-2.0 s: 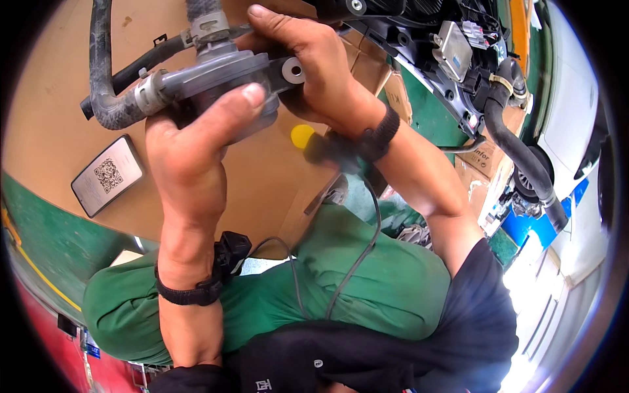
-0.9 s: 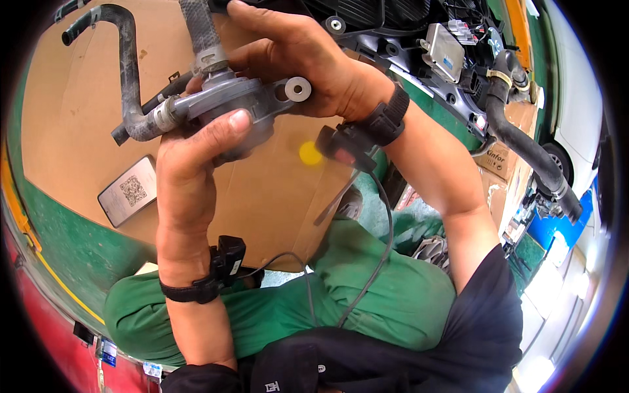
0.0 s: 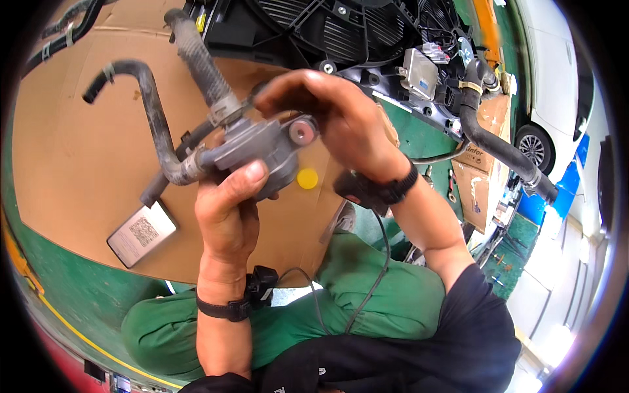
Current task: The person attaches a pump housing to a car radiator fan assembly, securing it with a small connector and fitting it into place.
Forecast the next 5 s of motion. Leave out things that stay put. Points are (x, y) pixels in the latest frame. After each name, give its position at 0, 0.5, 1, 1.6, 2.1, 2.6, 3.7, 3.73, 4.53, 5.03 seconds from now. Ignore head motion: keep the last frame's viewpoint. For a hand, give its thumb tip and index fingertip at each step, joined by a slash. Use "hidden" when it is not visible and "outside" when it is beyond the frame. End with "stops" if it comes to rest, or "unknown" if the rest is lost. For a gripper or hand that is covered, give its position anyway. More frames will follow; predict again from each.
grey pump housing with rubber hoses: (258, 152) (272, 128) (325, 71) (335, 34) (346, 28) (353, 36) (349, 48) (345, 50) (320, 84) (330, 82)
small metal flanged bushing: hidden hidden hidden hidden hidden hidden hidden hidden (244, 145) (250, 129)
left hand: (253, 165)/(252, 128) (246, 153)/(256, 114) (277, 124)/(283, 85) (361, 278)/(342, 257) (103, 281)/(106, 280) (139, 258)/(131, 257) (118, 278)/(119, 277) (113, 282)/(114, 279) (249, 145)/(249, 139) (254, 130)/(252, 125)
right hand: (309, 73)/(266, 94) (314, 110)/(300, 92) (374, 82)/(316, 52) (364, 32)/(341, 37) (374, 32)/(350, 34) (377, 40)/(353, 44) (353, 60)/(334, 61) (351, 57)/(329, 61) (318, 88)/(300, 98) (330, 92)/(304, 98)

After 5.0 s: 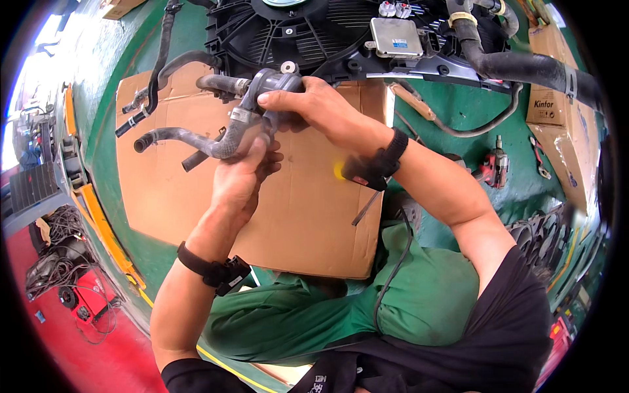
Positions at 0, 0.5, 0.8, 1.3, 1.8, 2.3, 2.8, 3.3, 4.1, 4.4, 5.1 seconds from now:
grey pump housing with rubber hoses: (275, 91) (270, 87) (265, 81) (272, 68) (269, 67) (270, 64) (274, 71) (266, 94) (270, 92) (275, 88) (268, 96)
small metal flanged bushing: (263, 139) (254, 126) (243, 109) (252, 91) (252, 91) (251, 87) (260, 99) (252, 135) (258, 126) (265, 120) (261, 129)
left hand: (262, 138)/(269, 136) (247, 126)/(259, 130) (228, 106)/(251, 101) (234, 89)/(268, 83) (240, 89)/(257, 78) (242, 89)/(255, 74) (238, 87)/(265, 75) (220, 93)/(254, 73) (226, 92)/(250, 83) (234, 91)/(254, 80) (218, 98)/(235, 84)
right hand: (266, 100)/(272, 108) (262, 85)/(266, 105) (261, 61)/(257, 85) (272, 49)/(264, 74) (275, 47)/(265, 76) (278, 46)/(262, 74) (277, 50)/(269, 81) (263, 91)/(267, 113) (265, 82)/(266, 113) (268, 84)/(272, 110) (258, 90)/(263, 110)

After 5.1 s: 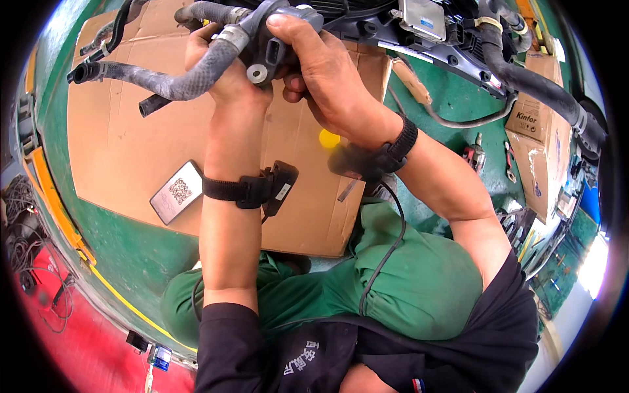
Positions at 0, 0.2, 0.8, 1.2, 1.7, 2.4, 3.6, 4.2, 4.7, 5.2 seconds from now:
grey pump housing with rubber hoses: (275, 34) (274, 33) (286, 28) (291, 7) (286, 5) (300, 10) outside (297, 2) outside outside
small metal flanged bushing: (257, 73) (253, 67) (261, 56) (270, 31) (271, 27) (291, 41) (303, 21) hidden hidden hidden
left hand: (205, 30)/(232, 16) (205, 31)/(227, 19) (209, 32)/(256, 6) (250, 20)/(285, 4) (252, 22)/(279, 10) (283, 47)/(285, 38) (292, 29)/(286, 29) (304, 58)/(293, 51) (138, 229)/(137, 228) (190, 236)/(186, 229)
right hand: (276, 20)/(268, 48) (276, 24)/(269, 52) (304, 6)/(289, 37) outside/(292, 8) outside/(293, 20) (311, 1)/(306, 18) (326, 15)/outside (322, 33)/(327, 22) (285, 93)/(288, 90) (284, 102)/(287, 95)

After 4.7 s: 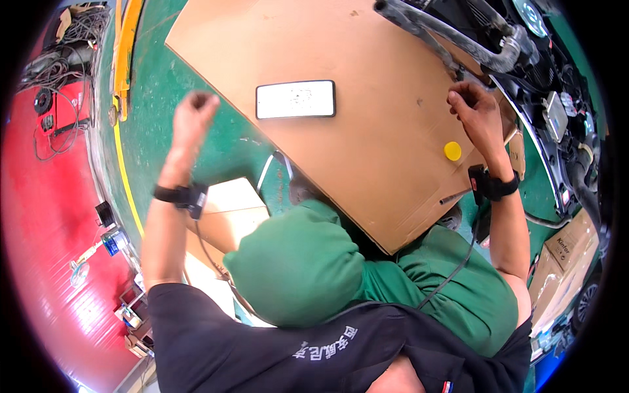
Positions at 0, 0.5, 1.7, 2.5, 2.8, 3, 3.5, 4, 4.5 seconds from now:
small silver bolt: hidden hidden (554, 64) (549, 67) (551, 57) (549, 49) (533, 22) (535, 35) (524, 35)
left hand: (224, 101)/(220, 101) (247, 150)/(248, 142) (489, 85)/(485, 99) (465, 46)/(466, 69) (485, 42)/(494, 60) (488, 46)/(493, 61) (483, 50)/(490, 66) (480, 55)/(482, 64) (484, 57)/(486, 66)
right hand: (452, 94)/(451, 94) (450, 99)/(450, 96) (559, 68)/(554, 61) (557, 73)/(549, 68) (562, 62)/(556, 59) (557, 46)/(556, 45) (541, 28)/(540, 23) (540, 44)/(540, 36) (529, 45)/(529, 37)

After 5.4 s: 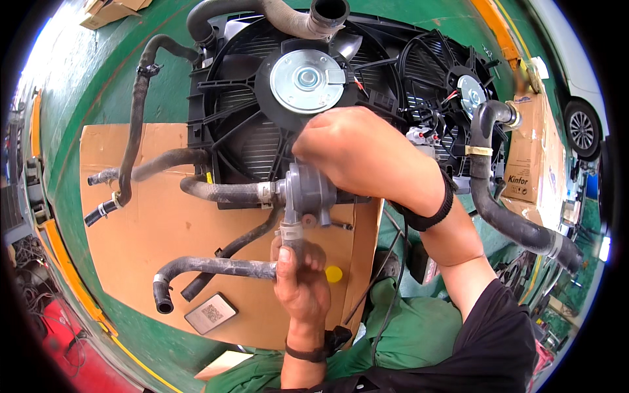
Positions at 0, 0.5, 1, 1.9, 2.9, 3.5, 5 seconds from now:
grey pump housing with rubber hoses: (308, 191) (309, 184) (318, 173) (310, 174) (306, 178) (307, 175) (303, 171)
small metal flanged bushing: (309, 220) (310, 219) (309, 217) (308, 214) (304, 216) (306, 214) (304, 197)
left hand: (281, 251)/(296, 250) (284, 237)/(301, 234) (294, 223)/(313, 207) (283, 226)/(305, 220) (260, 235)/(283, 219) (264, 232)/(285, 219) (309, 228)/(310, 219)
right hand: (313, 155)/(311, 149) (305, 147)/(314, 137) (305, 142)/(317, 120) (302, 142)/(308, 125) (298, 140)/(305, 122) (297, 136)/(307, 121) (303, 140)/(309, 123)

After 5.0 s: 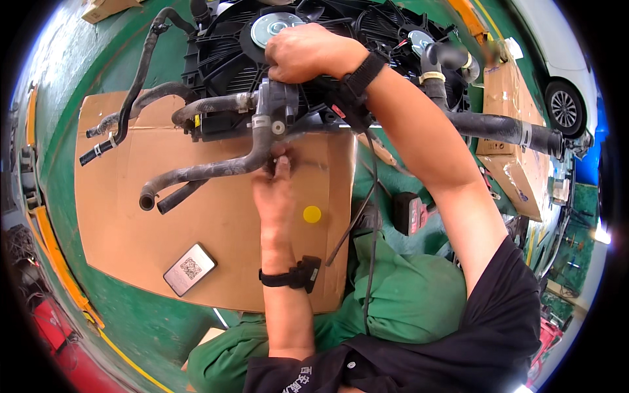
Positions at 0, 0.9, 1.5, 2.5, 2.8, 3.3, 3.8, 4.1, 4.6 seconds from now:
grey pump housing with rubber hoses: (277, 101) (275, 102) (276, 101) (275, 86) hidden hidden hidden hidden hidden
left hand: (283, 156)/(285, 149) (278, 136)/(269, 137) (282, 124)/(273, 126) (233, 142)/(250, 131) (226, 135)/(252, 131) (225, 139)/(244, 135) (206, 131)/(237, 128) (213, 124)/(247, 134) (214, 121)/(255, 131)
right hand: (276, 72)/(282, 64) (267, 69)/(277, 63) (285, 92)/(283, 82) (286, 125)/(277, 110) (287, 118)/(274, 106) (287, 111)/(275, 103) (282, 115)/(272, 108) (285, 112)/(276, 103) (285, 114)/(277, 107)

